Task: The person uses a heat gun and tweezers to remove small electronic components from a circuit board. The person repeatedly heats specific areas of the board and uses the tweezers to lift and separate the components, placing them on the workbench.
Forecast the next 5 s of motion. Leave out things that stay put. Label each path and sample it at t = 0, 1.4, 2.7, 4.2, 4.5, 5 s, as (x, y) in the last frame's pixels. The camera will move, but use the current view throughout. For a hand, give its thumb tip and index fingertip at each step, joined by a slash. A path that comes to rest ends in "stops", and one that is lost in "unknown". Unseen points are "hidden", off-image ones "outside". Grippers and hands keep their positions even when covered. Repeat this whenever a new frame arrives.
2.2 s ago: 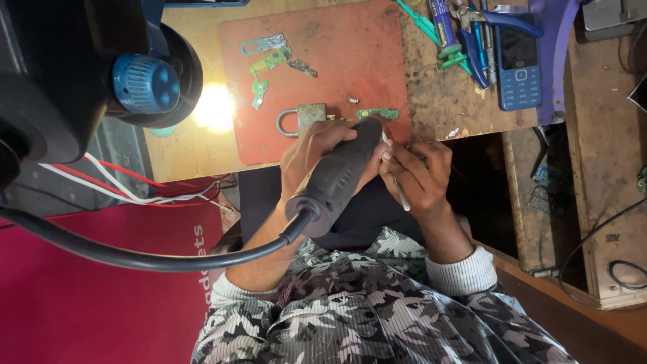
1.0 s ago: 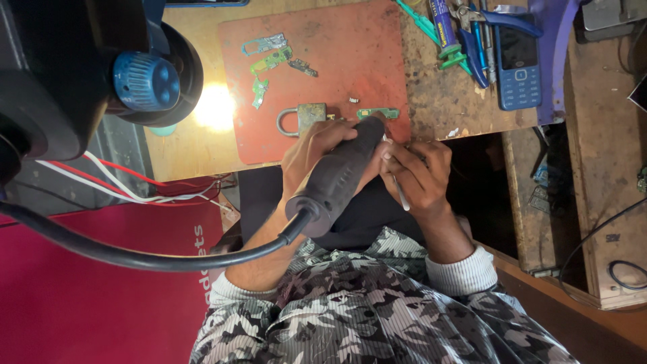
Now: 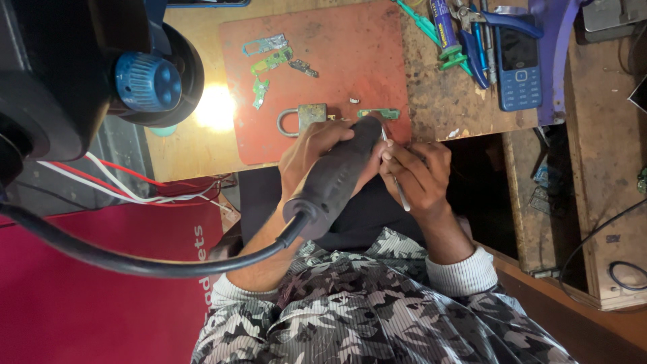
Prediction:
black heat gun: (335, 175) (289, 207) (242, 231) (228, 239) (224, 238) (217, 237)
metal tweezers: (393, 167) (396, 152) (375, 121) (379, 113) (344, 129) (354, 95)
left hand: (383, 146)/(345, 128) (346, 162)/(296, 155) (300, 176)/(237, 188) (279, 189)/(214, 202) (276, 194)/(209, 205) (270, 192)/(203, 205)
right hand: (386, 156)/(390, 160) (389, 138)/(393, 147) (337, 144)/(354, 110) (353, 117)/(359, 105) (338, 137)/(329, 125) (339, 101)/(338, 90)

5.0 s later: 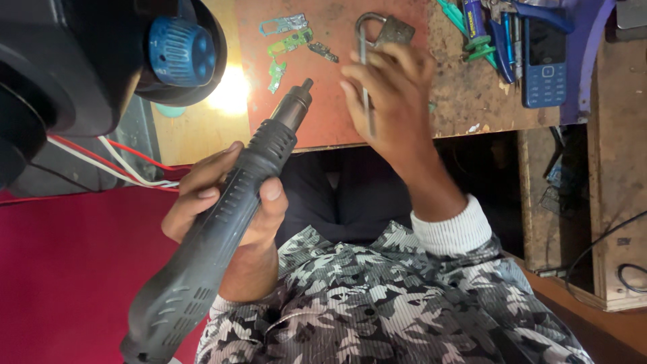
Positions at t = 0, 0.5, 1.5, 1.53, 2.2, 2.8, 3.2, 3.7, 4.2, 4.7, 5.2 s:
black heat gun: (220, 222) (224, 223) (226, 218) (226, 218) (231, 222) (245, 224) (230, 226) (233, 225) (236, 224) stops
metal tweezers: (365, 83) (350, 95) (408, 55) (403, 63) (392, 105) (389, 136) (371, 118) (358, 108) (362, 110) (388, 116) (376, 146)
brass padlock: (390, 32) (390, 32) (380, 48) (375, 56) (331, 108) stops
small dark circuit board: (322, 52) (326, 82) (354, 111) stops
left hand: (276, 178)/(207, 189) (279, 174)/(213, 186) (283, 173)/(214, 183) (282, 173)/(214, 183) (290, 174)/(222, 183) (309, 170)/(242, 180) (290, 177)/(223, 185) (292, 175)/(225, 186) (295, 175)/(229, 184) (298, 175)/(228, 186) (299, 171)/(230, 181)
right hand: (349, 89)/(349, 77) (336, 99)/(335, 91) (381, 68)/(390, 31) (374, 79)/(382, 41) (369, 108)/(369, 85) (374, 133)/(371, 118) (344, 137)/(354, 98) (331, 134)/(340, 90) (331, 134)/(342, 92) (363, 122)/(374, 96) (365, 138)/(370, 122)

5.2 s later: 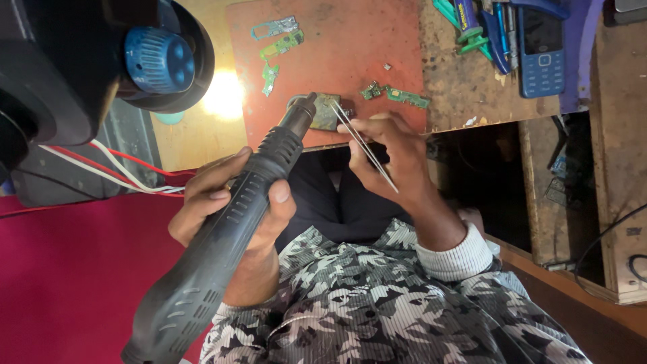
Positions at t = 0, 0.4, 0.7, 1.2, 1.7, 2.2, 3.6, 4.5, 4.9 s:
black heat gun: (225, 231) (228, 231) (230, 230) (232, 228) (241, 226) (261, 218) (300, 187) (310, 124) (323, 106)
metal tweezers: (365, 147) (361, 144) (360, 143) (362, 142) (382, 153) (372, 157) (364, 166) (366, 173) (365, 174)
left hand: (284, 178)/(216, 192) (287, 177)/(217, 191) (289, 176)/(222, 189) (290, 174)/(224, 187) (300, 172)/(232, 185) (318, 168)/(257, 170) (353, 148)/(314, 134) (367, 109)/(346, 111) (368, 107)/(341, 107)
right hand: (354, 139)/(357, 123) (348, 136)/(350, 125) (349, 136)/(348, 125) (350, 136)/(348, 124) (369, 142)/(370, 132) (362, 144)/(366, 137) (358, 145)/(356, 137) (357, 148)/(360, 151) (355, 149)/(355, 146)

